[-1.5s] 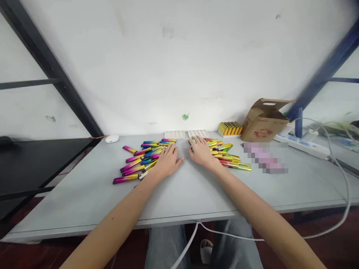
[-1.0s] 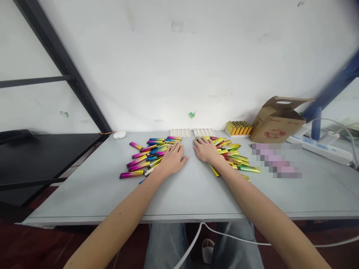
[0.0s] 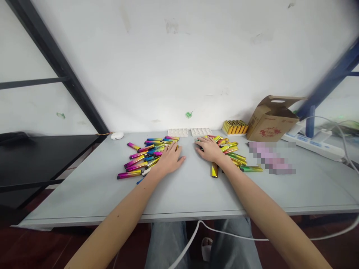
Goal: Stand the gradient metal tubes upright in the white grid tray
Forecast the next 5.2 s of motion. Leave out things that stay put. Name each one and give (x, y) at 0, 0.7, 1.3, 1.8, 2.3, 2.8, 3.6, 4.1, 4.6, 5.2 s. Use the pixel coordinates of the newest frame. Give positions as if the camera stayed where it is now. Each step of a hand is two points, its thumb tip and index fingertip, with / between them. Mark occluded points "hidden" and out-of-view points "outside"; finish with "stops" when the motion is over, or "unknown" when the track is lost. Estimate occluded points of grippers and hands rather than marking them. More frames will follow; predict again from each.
white grid tray: (177, 132) (177, 132) (184, 130) (184, 148) (187, 150) (188, 153) stops
left hand: (184, 157)/(181, 149) (183, 155)/(180, 145) (182, 156)/(181, 149) (179, 153)/(181, 148) (179, 156)/(179, 143) (176, 156)/(181, 146) (184, 159)/(184, 150) stops
right hand: (197, 148)/(195, 144) (184, 145)/(182, 135) (191, 136)/(189, 136) (195, 154)/(193, 156) (199, 155)/(198, 157) (198, 158)/(200, 160) (195, 146)/(193, 143) (206, 146)/(199, 144) (192, 160)/(190, 147) (191, 159)/(190, 148)

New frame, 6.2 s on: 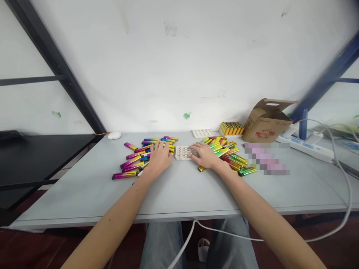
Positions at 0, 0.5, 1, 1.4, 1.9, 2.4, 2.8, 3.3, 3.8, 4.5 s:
blue-gold gradient tube: (167, 140) (167, 142) (184, 144) (197, 139) (209, 139) (208, 141) (206, 142) (202, 141) (188, 147) (170, 144)
left hand: (168, 152)/(171, 145) (169, 150)/(174, 148) (182, 149)/(184, 149) (186, 152)/(187, 147) (183, 158)/(182, 152) (184, 160)/(181, 156) (184, 159)/(181, 156) (183, 154)/(181, 153) (188, 153)/(189, 151) (174, 138)/(174, 142)
right hand: (189, 155)/(188, 149) (189, 155)/(188, 149) (191, 139)/(184, 149) (194, 137)/(194, 139) (211, 129)/(209, 138) (211, 131)/(210, 141) (207, 133)/(207, 143) (203, 134)/(200, 134) (188, 149)/(187, 144) (187, 155)/(185, 149)

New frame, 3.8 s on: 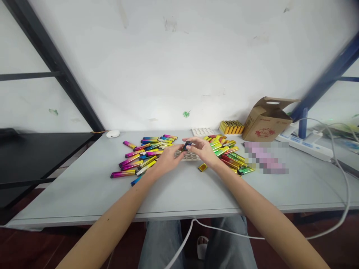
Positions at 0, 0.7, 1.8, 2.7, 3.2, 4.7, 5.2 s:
blue-gold gradient tube: (187, 146) (169, 143) (171, 143) (175, 145) (176, 144) stops
blue-gold gradient tube: hidden hidden hidden hidden hidden (152, 144) (152, 130)
left hand: (187, 152)/(188, 150) (173, 136)/(173, 141) (174, 137)/(178, 139) (178, 145)/(178, 147) (177, 145)/(178, 142) (161, 144)/(165, 143) (158, 129)/(155, 127)
right hand: (187, 147)/(187, 143) (187, 154)/(184, 148) (185, 159)/(183, 152) (183, 164)/(183, 152) (182, 163)/(183, 148) (182, 161)/(184, 149) (184, 155)/(185, 144)

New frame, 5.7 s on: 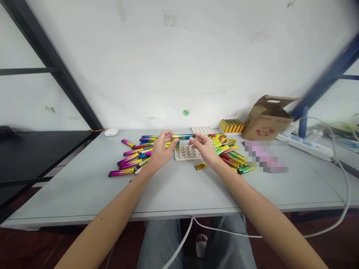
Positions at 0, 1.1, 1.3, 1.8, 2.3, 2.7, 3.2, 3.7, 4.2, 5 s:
blue-gold gradient tube: (183, 136) (203, 139) (203, 140) (200, 141) (183, 139) stops
left hand: (178, 139)/(174, 136) (182, 158)/(195, 157) (183, 155)/(192, 154) (174, 145)/(177, 136) (173, 145)/(177, 135) (164, 136)/(163, 128) (171, 140)/(167, 138) (172, 142)/(169, 139) (169, 141)/(168, 139) (167, 139)/(166, 139)
right hand: (189, 138)/(190, 136) (204, 129)/(205, 141) (204, 130)/(204, 141) (203, 131)/(199, 139) (182, 136)/(182, 134) (182, 141)/(180, 137) (183, 144)/(181, 143) (183, 145)/(182, 143) stops

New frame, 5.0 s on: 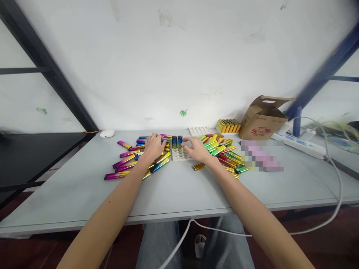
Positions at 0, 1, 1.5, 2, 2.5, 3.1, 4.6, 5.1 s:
blue-gold gradient tube: (155, 140) (159, 133) (171, 144) (172, 144) (174, 145) (178, 149) (186, 142) (186, 142)
left hand: (165, 140)/(163, 140) (152, 121)/(162, 131) (172, 133)/(170, 146) (173, 133)/(171, 147) (176, 136)/(174, 149) (178, 134)/(183, 151) (155, 142)/(145, 141) (153, 143)/(147, 141)
right hand: (183, 145)/(181, 142) (185, 139)/(183, 134) (187, 138)/(184, 137) (187, 137)/(183, 136) (188, 135)/(182, 136) (179, 143)/(179, 141) (186, 145)/(182, 137) (186, 145)/(182, 136)

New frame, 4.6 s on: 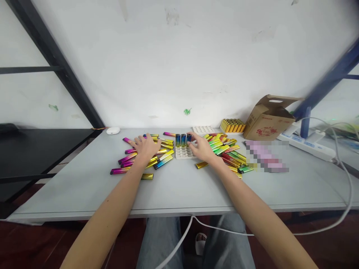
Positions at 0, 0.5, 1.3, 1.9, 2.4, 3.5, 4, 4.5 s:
blue-gold gradient tube: hidden (150, 138) (151, 138) (161, 127) (175, 135) (207, 138) stops
left hand: (159, 140)/(150, 138) (157, 140)/(151, 139) (156, 142)/(151, 140) (161, 129)/(158, 128) (177, 135)/(171, 138) (173, 134)/(178, 137) (176, 138)/(177, 134) (181, 147)/(179, 134)
right hand: (189, 143)/(186, 135) (189, 143)/(186, 134) (189, 143)/(186, 134) (192, 137)/(190, 130) (180, 148)/(179, 137) (209, 127)/(203, 134) (206, 130)/(204, 139) (206, 131)/(203, 138)

